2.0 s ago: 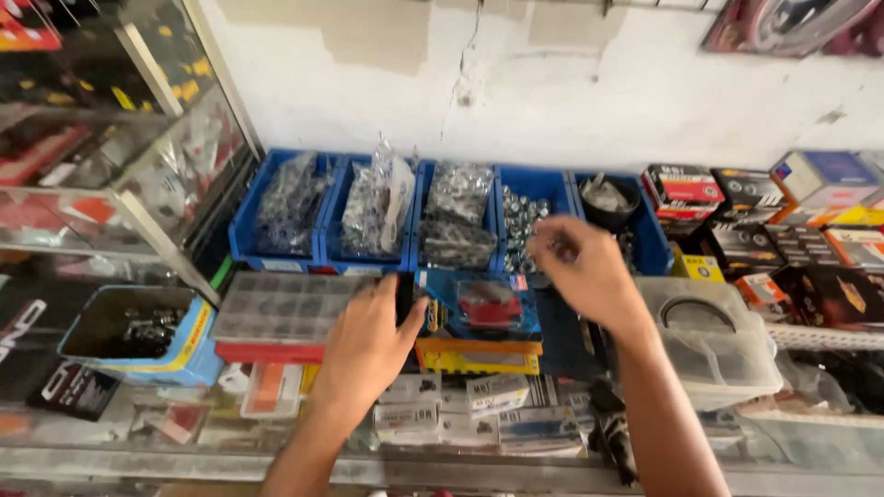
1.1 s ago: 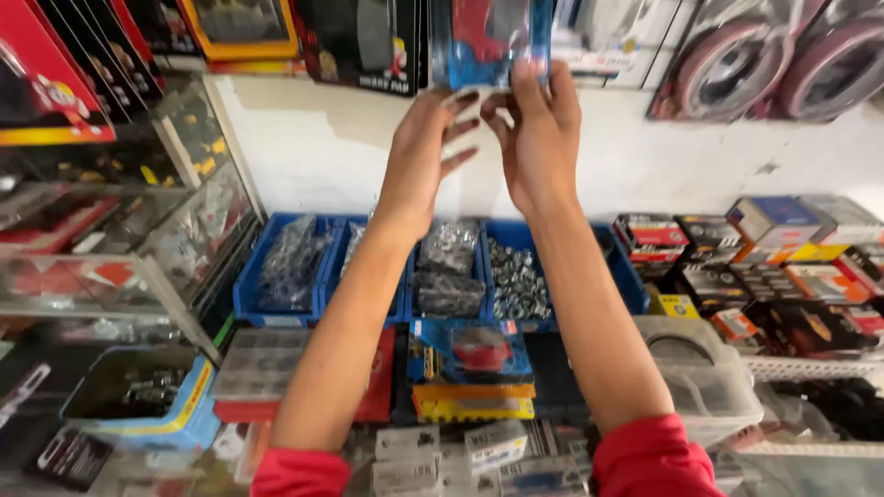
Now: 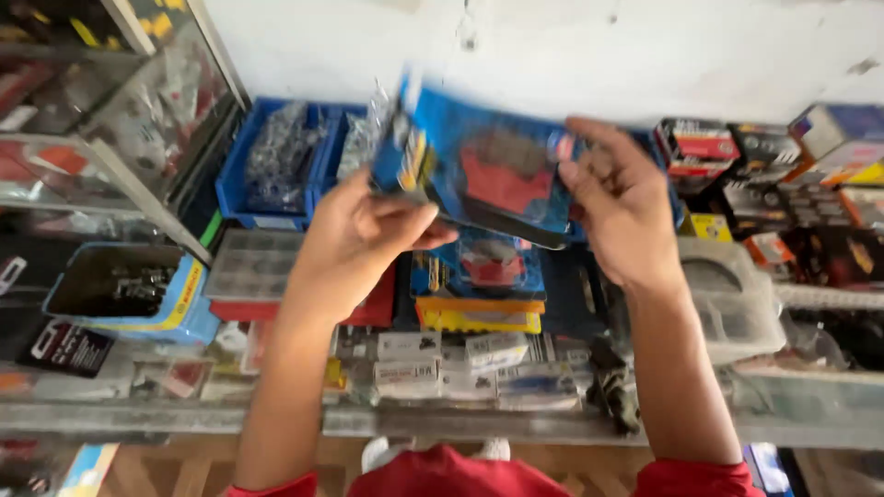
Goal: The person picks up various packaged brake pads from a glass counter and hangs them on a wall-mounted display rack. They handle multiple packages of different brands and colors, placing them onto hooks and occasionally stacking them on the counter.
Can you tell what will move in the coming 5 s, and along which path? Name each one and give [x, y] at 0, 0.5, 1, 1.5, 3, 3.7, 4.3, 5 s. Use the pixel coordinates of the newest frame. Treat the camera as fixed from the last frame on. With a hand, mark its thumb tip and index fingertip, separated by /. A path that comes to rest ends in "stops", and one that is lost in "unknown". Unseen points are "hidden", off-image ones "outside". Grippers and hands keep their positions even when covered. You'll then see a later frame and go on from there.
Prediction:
blue brake pad package: [479, 163] [481, 260] [486, 262] [486, 262] [486, 262] hidden hidden hidden
yellow Yamakoto brake pad package: hidden hidden outside outside outside [466, 253] [482, 246] [482, 246]
left hand: [432, 211]/[434, 190] [424, 267]/[414, 275] [510, 84]/[493, 56] outside [474, 77]/outside [424, 244]/[400, 232] outside outside
right hand: [574, 164]/[571, 127] [532, 249]/[524, 226] outside outside [598, 15]/outside [527, 226]/[525, 202] outside outside

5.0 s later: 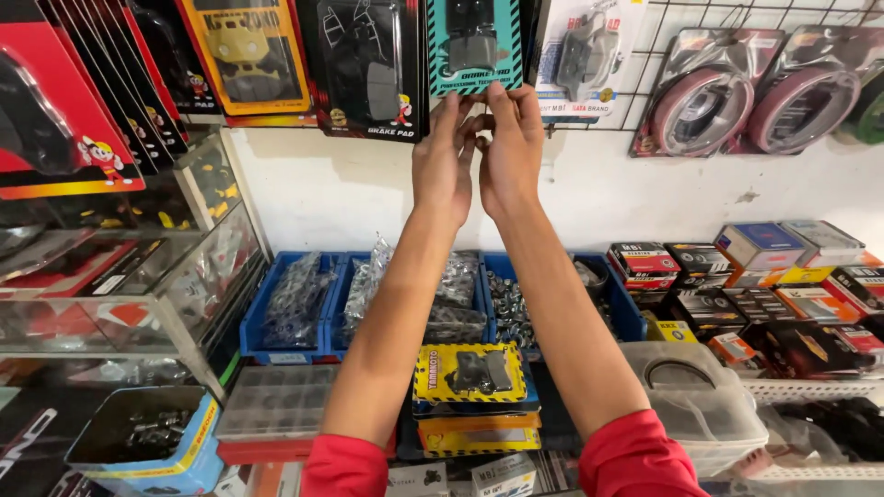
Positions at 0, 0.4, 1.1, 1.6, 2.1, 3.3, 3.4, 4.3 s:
teal Yamakoto brake pad package: [475, 39] [469, 49] [482, 81] [487, 114] [472, 249] [463, 376] stops
left hand: [448, 98]/[467, 95] [446, 106]/[460, 100] [465, 145]/[471, 139] [460, 162]/[465, 145] [432, 275]/[433, 244] [452, 169]/[460, 172] [449, 163]/[460, 175] [446, 150]/[465, 138]
right hand: [499, 87]/[498, 100] [492, 97]/[494, 92] [519, 128]/[522, 118] [519, 146]/[525, 127] [525, 247]/[516, 217] [479, 120]/[461, 117] [474, 113]/[456, 112] [472, 116]/[478, 95]

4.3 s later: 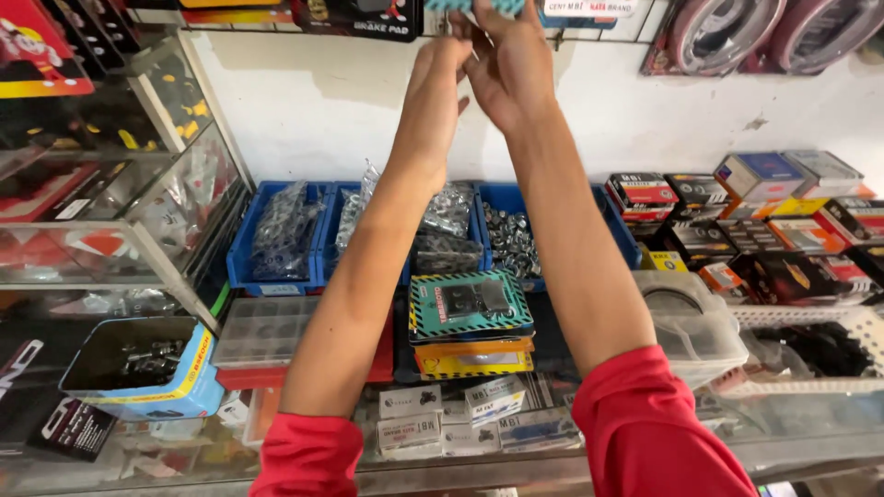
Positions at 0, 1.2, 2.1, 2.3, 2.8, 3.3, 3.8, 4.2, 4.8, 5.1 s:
teal Yamakoto brake pad package: [474, 6] [514, 36] [463, 315] [470, 313] [457, 318] stops
left hand: [456, 51]/[476, 40] [436, 28]/[439, 3] [423, 312]/[401, 302] [425, 304]/[399, 294] [433, 272]/[419, 249] [440, 249]/[436, 228] [500, 95]/[493, 68] [477, 142]/[473, 117] [450, 171]/[449, 140] [443, 161]/[437, 126]
right hand: [484, 12]/outside [516, 52]/[533, 15] [518, 299]/[511, 275] [510, 218]/[502, 198] outside outside outside outside outside [498, 48]/[510, 26]

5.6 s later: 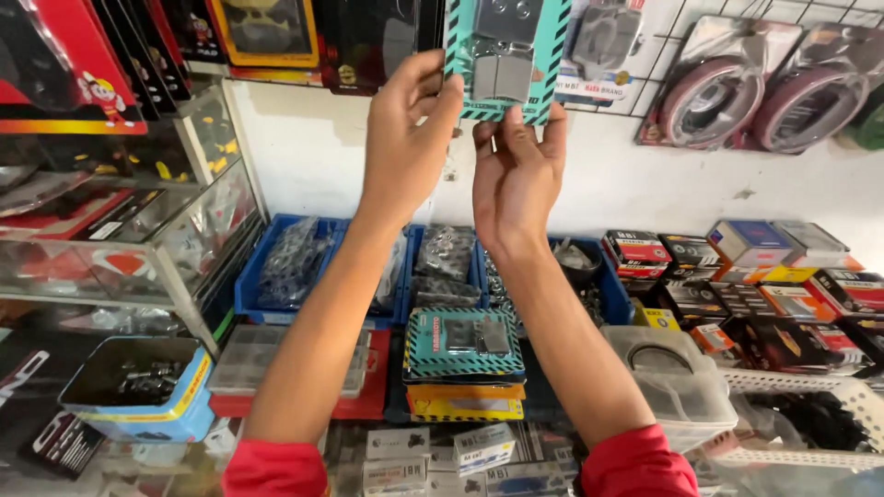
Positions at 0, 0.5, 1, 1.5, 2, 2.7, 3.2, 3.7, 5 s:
teal Yamakoto brake pad package: [506, 52] [524, 70] [451, 322] [459, 319] [473, 381] [495, 484] outside outside [560, 496]
dark cleaning rag: [590, 485] [590, 485] [590, 485] [581, 465] [574, 449] outside outside outside outside
left hand: [461, 87]/[462, 57] [473, 88]/[479, 55] [427, 330]/[421, 309] [437, 347]/[424, 310] outside [477, 488]/[497, 459] outside/[522, 463] outside/[556, 494] outside
right hand: [517, 112]/[530, 97] [532, 121]/[554, 102] [512, 320]/[496, 286] [517, 347]/[511, 320] [557, 472]/[573, 434] outside outside outside outside

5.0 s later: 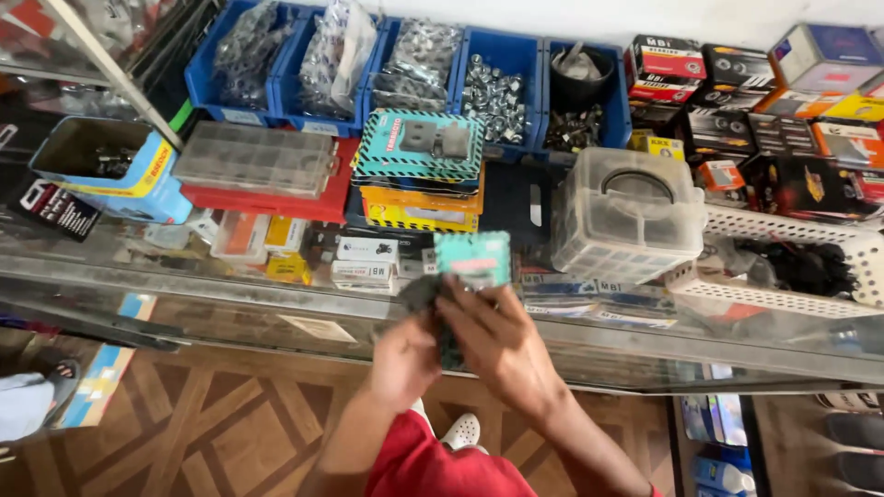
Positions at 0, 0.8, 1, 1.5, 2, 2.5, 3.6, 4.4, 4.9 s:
teal Yamakoto brake pad package: [472, 283] [421, 249] [381, 251] [318, 258] [326, 294] [386, 261] [483, 218] [387, 209] [365, 193]
dark cleaning rag: [421, 297] [423, 327] [409, 300] [313, 228] [270, 247] [357, 229] [505, 181] [374, 81] [379, 108]
left hand: [425, 334]/[439, 310] [390, 266]/[413, 236] [359, 266]/[375, 234] [292, 274]/[323, 249] [310, 278]/[341, 257] [354, 268]/[370, 252] [462, 227]/[472, 204] [372, 181]/[424, 154] [327, 202]/[404, 190]
right hand: [460, 323]/[442, 296] [461, 338]/[448, 326] [444, 320]/[436, 305] [359, 261]/[346, 245] [337, 262]/[321, 252] [407, 259]/[397, 239] [494, 258]/[504, 197] [375, 224]/[405, 143] [367, 231]/[423, 165]

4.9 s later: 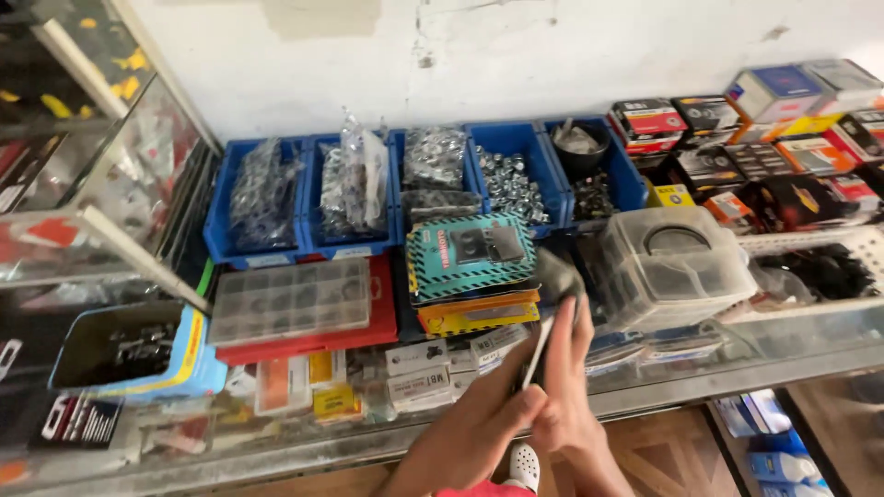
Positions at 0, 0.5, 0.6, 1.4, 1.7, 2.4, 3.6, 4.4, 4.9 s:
teal Yamakoto brake pad package: [536, 356] [549, 348] [554, 303] outside outside outside outside outside outside
dark cleaning rag: [557, 279] [577, 297] [582, 301] [623, 337] [623, 337] [623, 337] [623, 337] hidden hidden
left hand: [533, 392]/[551, 333] [572, 372]/[530, 296] [593, 334]/[524, 240] outside outside outside outside outside outside
right hand: [546, 396]/[563, 302] [596, 406]/[558, 340] [571, 428]/[571, 332] outside outside outside outside outside outside

